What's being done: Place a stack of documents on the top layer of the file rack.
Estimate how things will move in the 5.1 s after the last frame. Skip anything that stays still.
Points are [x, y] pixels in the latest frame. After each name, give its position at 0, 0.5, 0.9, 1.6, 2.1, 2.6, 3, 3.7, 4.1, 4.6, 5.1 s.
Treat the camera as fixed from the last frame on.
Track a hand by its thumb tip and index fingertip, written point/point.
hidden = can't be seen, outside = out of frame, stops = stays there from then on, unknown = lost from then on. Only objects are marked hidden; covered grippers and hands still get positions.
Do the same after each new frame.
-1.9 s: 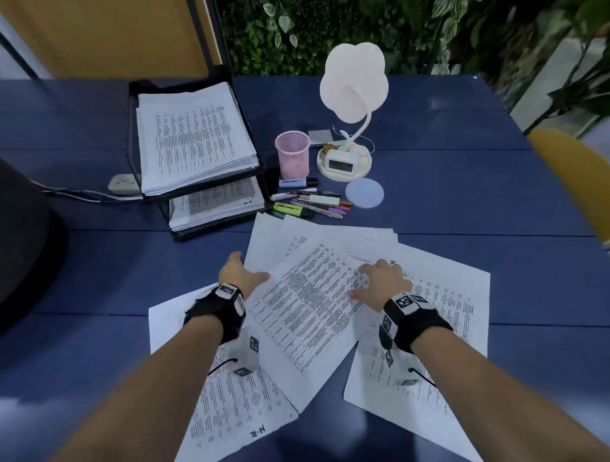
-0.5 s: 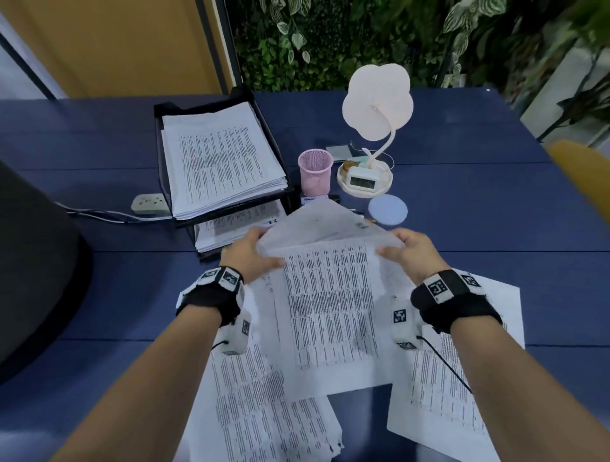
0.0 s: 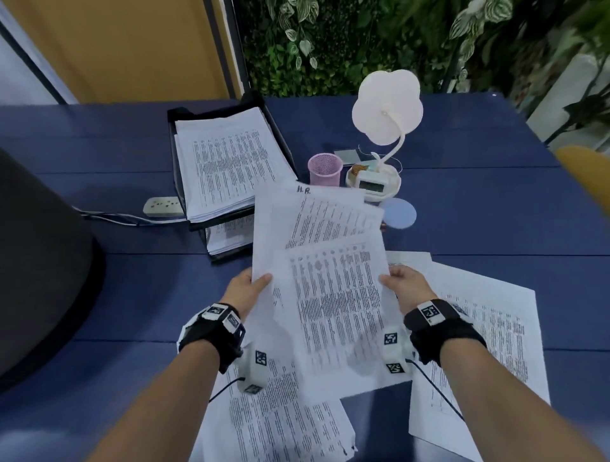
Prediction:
first stack of printed documents: [329, 295] [328, 299] [317, 278] [323, 245] [326, 268] [322, 218] [319, 210] [280, 185] [286, 192] [316, 235] [318, 244]
left hand: [272, 274]/[271, 272] [288, 292]/[285, 282] [287, 276]/[286, 270] [277, 231]/[281, 236] [283, 248]/[285, 249] [273, 218]/[265, 198] [282, 215]/[266, 195] [242, 192]/[233, 197] [243, 210]/[232, 197] [265, 219]/[247, 182] [253, 231]/[252, 237]
right hand: [379, 278]/[381, 276] [377, 277]/[373, 280] [358, 273]/[358, 266] [380, 227]/[372, 203] [377, 249]/[364, 235] [372, 219]/[378, 191] [364, 216]/[370, 194] [363, 230]/[369, 238] [367, 220]/[372, 206] [369, 217]/[370, 211] [366, 234]/[368, 224]

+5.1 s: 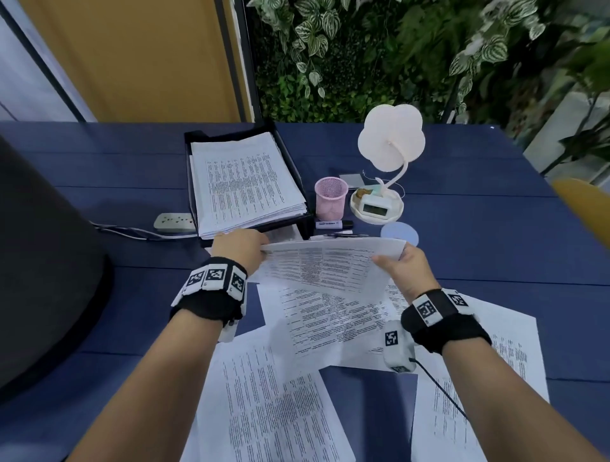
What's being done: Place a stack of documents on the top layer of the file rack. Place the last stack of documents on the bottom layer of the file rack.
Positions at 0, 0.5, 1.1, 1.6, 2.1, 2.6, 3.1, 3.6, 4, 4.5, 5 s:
first stack of printed documents: [324, 265] [318, 249] [319, 206] [326, 230] [275, 174] [244, 166] [241, 180] stops
second stack of printed documents: [332, 341] [332, 341] [332, 341] [332, 341] [332, 341] [332, 341] [332, 341] [332, 341] [351, 347] [368, 359] [358, 366]
left hand: [262, 250]/[260, 256] [274, 219]/[269, 192] [281, 234]/[273, 240] [280, 265]/[282, 257] [240, 248]/[224, 227] [211, 215]/[203, 198] [218, 225]/[203, 223] [232, 272]/[211, 243] [304, 331]/[281, 299] [338, 354]/[310, 316] [280, 342]/[274, 321]
right hand: [371, 256]/[373, 247] [364, 235]/[358, 241] [364, 253]/[359, 236] [366, 278]/[363, 267] [330, 240]/[322, 227] [296, 200]/[293, 193] [295, 200]/[291, 200] [339, 265]/[342, 260] [423, 324]/[421, 314] [438, 341]/[452, 335] [417, 346]/[433, 352]

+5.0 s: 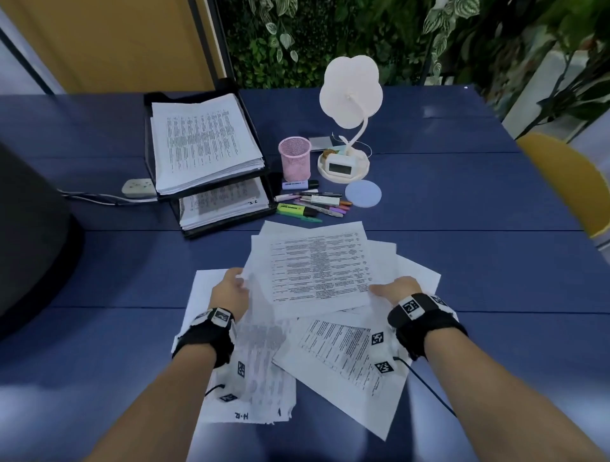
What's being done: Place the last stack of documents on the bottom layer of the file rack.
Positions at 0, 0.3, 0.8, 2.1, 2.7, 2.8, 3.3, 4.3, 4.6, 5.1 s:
second stack of printed documents: [319, 312] [318, 315] [307, 312] [325, 321] [351, 325] [353, 329] [350, 337] [326, 292] [306, 258] [286, 192]
left hand: [242, 290]/[238, 272] [235, 304]/[192, 289] [206, 255]/[202, 258] [294, 248]/[295, 234] [318, 274]/[309, 267] [328, 282]/[313, 267] [319, 292]/[307, 279] [293, 252]/[289, 240] [278, 226]/[270, 217] [248, 190]/[231, 174]
right hand: [370, 289]/[385, 294] [381, 291]/[393, 290] [383, 293]/[392, 292] [405, 277]/[396, 279] [417, 288]/[423, 286] [411, 285]/[410, 287] [395, 291]/[402, 278] [372, 256]/[373, 258] [350, 241]/[347, 237] [326, 198]/[326, 181]

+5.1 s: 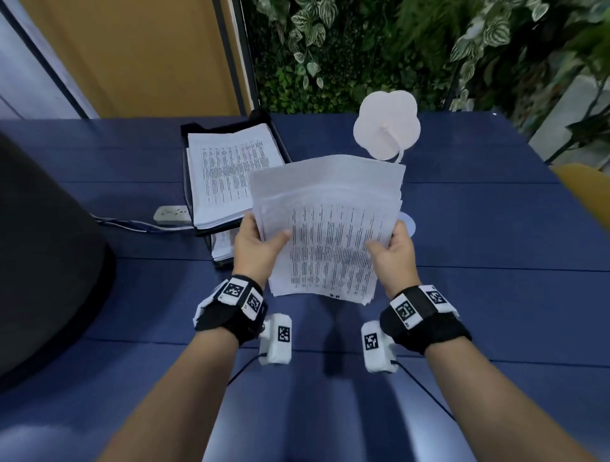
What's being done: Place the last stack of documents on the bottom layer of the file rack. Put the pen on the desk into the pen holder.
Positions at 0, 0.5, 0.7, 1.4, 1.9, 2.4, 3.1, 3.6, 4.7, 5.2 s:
second stack of printed documents: [329, 233] [325, 227] [327, 231] [283, 309] [255, 266] [245, 243] [248, 234] stops
pink mesh pen holder: [327, 188] [327, 188] [327, 188] [327, 188] [327, 188] [327, 188] [327, 188] [326, 187] [319, 257] [315, 255]
left hand: [291, 231]/[275, 215] [296, 240]/[278, 220] [293, 244]/[288, 234] [262, 309]/[254, 307] [232, 293]/[235, 289] [220, 261]/[216, 257] [228, 256]/[223, 257] [271, 312]/[275, 269] [285, 304]/[280, 262] [321, 270]/[303, 224]
right hand: [371, 240]/[371, 223] [366, 246]/[366, 226] [364, 259]/[359, 244] [343, 313]/[335, 313] [308, 265]/[303, 268] [293, 248]/[293, 242] [302, 228]/[301, 224] [328, 198]/[330, 186] [320, 271]/[325, 269] [359, 251]/[350, 248]

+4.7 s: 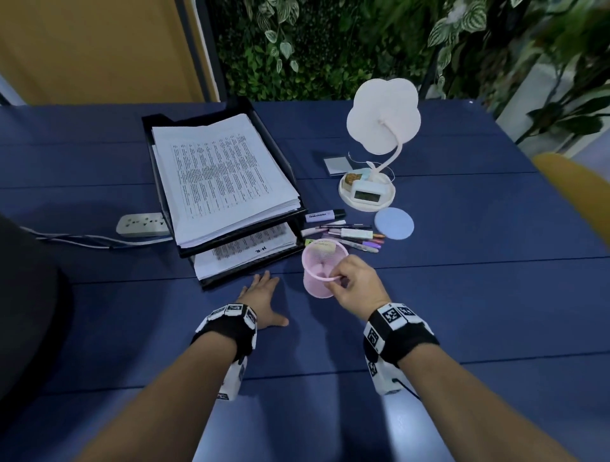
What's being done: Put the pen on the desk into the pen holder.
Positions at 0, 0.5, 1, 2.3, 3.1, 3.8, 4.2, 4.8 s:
pink mesh pen holder: [323, 268] [320, 265] [311, 264] [302, 259] [300, 259] [308, 255] stops
green pen: [335, 255] [335, 255] [340, 259] [319, 224] stops
yellow highlighter: [322, 244] [322, 244] [322, 244] [328, 243] [353, 224] [313, 248] stops
grey pen: [356, 245] [356, 245] [356, 245] hidden hidden hidden [338, 244] [350, 213]
left hand: [288, 322]/[276, 273] [330, 284]/[303, 232] [321, 269]/[300, 234] [277, 252]/[283, 251] [274, 253]/[279, 250] [285, 251]/[289, 241] stops
right hand: [327, 284]/[332, 281] [364, 256]/[352, 253] [343, 262]/[346, 261] [347, 244]/[337, 238] [345, 235]/[347, 235] [344, 234]/[336, 235] [353, 250]/[350, 244] [345, 218]/[348, 217]

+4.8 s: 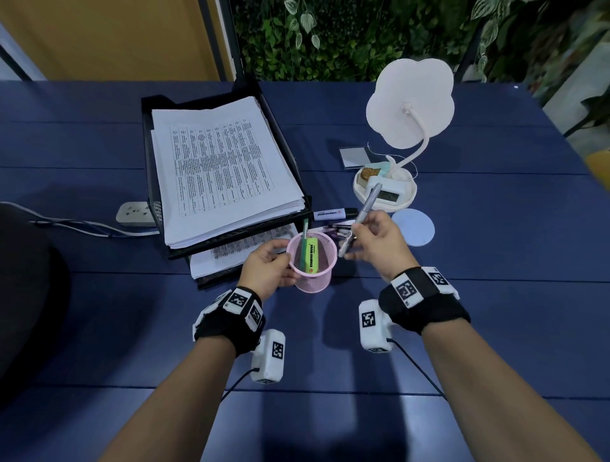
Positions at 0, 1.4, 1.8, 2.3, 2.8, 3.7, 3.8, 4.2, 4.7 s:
grey pen: [360, 219] [328, 243] stops
white and teal marker: hidden [354, 241] [358, 257] [353, 223] [333, 255] stops
purple pen: [383, 269] [383, 269] [383, 269] [383, 269] [375, 280] [354, 238] [348, 242] [338, 244] [338, 244]
red pen: hidden hidden hidden [357, 266] [357, 266] [355, 263] [354, 262] [354, 261] [376, 247]
black pen: hidden [348, 233] [350, 243] [356, 252] stops
left hand: [288, 255]/[293, 244] [294, 253]/[300, 243] [295, 254]/[301, 244] [296, 257]/[302, 248] [298, 257]/[302, 247] [300, 256]/[303, 248] [301, 256]/[304, 248] [295, 255]/[299, 246] [290, 256]/[292, 245]
right hand: [354, 224]/[358, 223] [363, 250]/[360, 230] [361, 264]/[365, 256] [345, 226]/[352, 217] [376, 259]/[369, 258] [341, 240]/[343, 246] [339, 251]/[342, 253] [373, 271]/[366, 272] [369, 251]/[368, 248]

